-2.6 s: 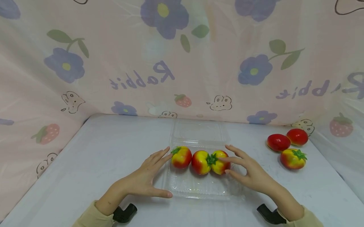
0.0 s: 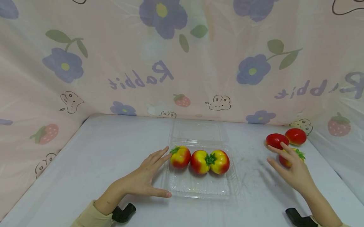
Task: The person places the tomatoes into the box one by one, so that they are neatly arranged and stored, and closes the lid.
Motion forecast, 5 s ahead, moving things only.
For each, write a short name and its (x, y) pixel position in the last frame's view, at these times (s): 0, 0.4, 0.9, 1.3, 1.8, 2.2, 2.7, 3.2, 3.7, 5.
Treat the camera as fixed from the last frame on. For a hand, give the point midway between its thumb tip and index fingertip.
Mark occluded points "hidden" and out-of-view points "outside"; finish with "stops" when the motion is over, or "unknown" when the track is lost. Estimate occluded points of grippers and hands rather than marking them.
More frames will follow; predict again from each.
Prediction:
red and yellow tomato: (290, 159) (290, 159) (290, 159) (291, 158) (290, 158) (289, 158) (283, 156) (275, 154) (266, 152) (249, 152)
right hand: (272, 155) (279, 154) (287, 154) (290, 154) (290, 155) (289, 157) (282, 157) (273, 156) (264, 154) (248, 157)

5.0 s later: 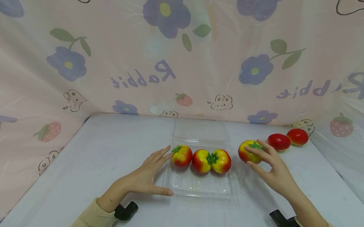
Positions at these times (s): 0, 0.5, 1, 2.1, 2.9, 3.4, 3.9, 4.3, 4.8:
red and yellow tomato: (251, 152) (242, 153) (232, 153) (214, 160) (197, 167) (193, 170) (185, 174) (184, 175) (183, 176)
right hand: (250, 156) (241, 158) (231, 160) (212, 169) (196, 177) (189, 179) (182, 182) (180, 182) (178, 177)

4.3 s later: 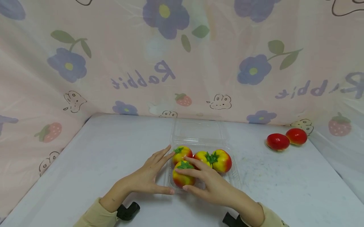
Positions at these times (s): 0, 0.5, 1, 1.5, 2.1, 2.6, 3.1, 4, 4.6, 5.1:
right hand: (180, 181) (178, 176) (175, 174) (177, 177) (179, 174) (182, 173) (189, 174) (201, 172) (210, 170) (215, 169)

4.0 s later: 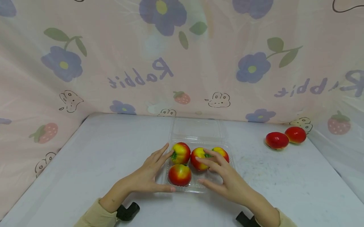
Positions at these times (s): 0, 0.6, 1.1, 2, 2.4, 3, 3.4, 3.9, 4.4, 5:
right hand: (199, 172) (209, 170) (214, 169) (225, 165) (231, 162) (239, 156) (244, 153) (251, 151) (258, 148) (265, 144)

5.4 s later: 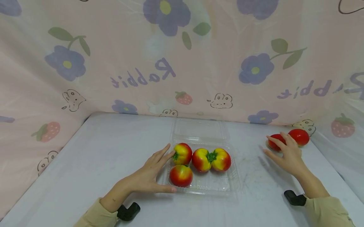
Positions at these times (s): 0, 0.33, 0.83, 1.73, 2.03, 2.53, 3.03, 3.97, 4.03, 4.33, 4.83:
red and yellow tomato: (278, 142) (278, 142) (279, 142) (278, 142) (278, 142) (278, 142) (275, 141) (267, 140) (267, 140) (263, 140) (259, 141)
right hand: (270, 145) (271, 144) (273, 142) (277, 142) (278, 143) (278, 142) (275, 141) (267, 141) (267, 141) (262, 142) (258, 143)

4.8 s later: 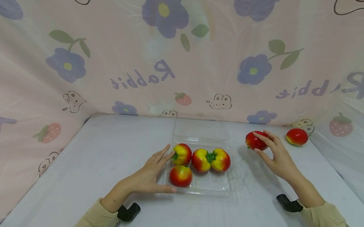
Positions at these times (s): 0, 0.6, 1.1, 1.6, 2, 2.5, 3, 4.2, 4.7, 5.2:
red and yellow tomato: (257, 141) (251, 141) (246, 143) (241, 146) (236, 149) (231, 154) (227, 157) (206, 177) stops
right hand: (257, 143) (252, 145) (248, 147) (244, 151) (239, 154) (234, 159) (229, 163) (209, 181) (204, 176) (205, 174)

